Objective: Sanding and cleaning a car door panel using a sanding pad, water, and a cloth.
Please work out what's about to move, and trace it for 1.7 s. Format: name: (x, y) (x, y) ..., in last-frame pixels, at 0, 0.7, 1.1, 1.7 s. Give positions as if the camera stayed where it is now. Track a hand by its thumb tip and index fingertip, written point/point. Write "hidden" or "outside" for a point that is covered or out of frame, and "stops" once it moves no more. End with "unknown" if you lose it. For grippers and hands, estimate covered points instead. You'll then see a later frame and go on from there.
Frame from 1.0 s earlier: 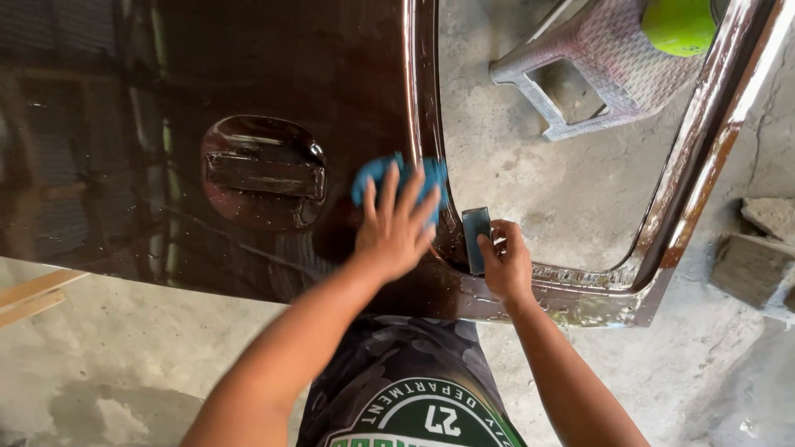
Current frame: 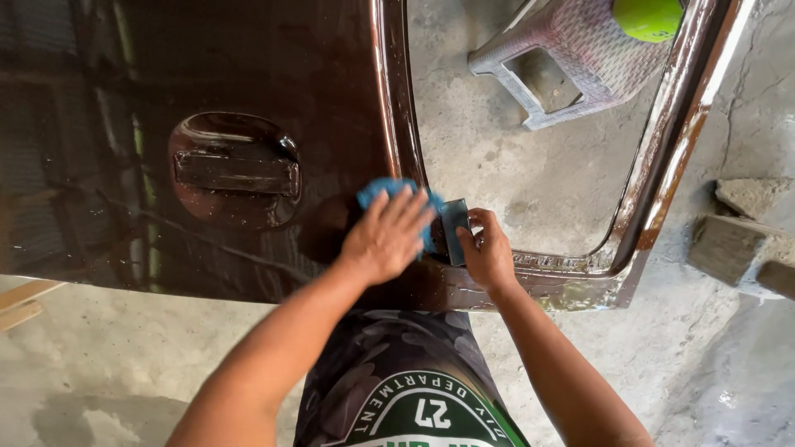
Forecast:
blue cloth: (400, 209) (315, 157) (337, 141) (320, 138)
dark sanding pad: (456, 231) (419, 160) (425, 214) (421, 206)
left hand: (423, 242)/(428, 203) (350, 185)/(332, 138) (371, 173)/(359, 121) (356, 176)/(346, 121)
right hand: (460, 231)/(471, 213) (420, 163)/(432, 144) (428, 217)/(443, 198) (421, 207)/(434, 189)

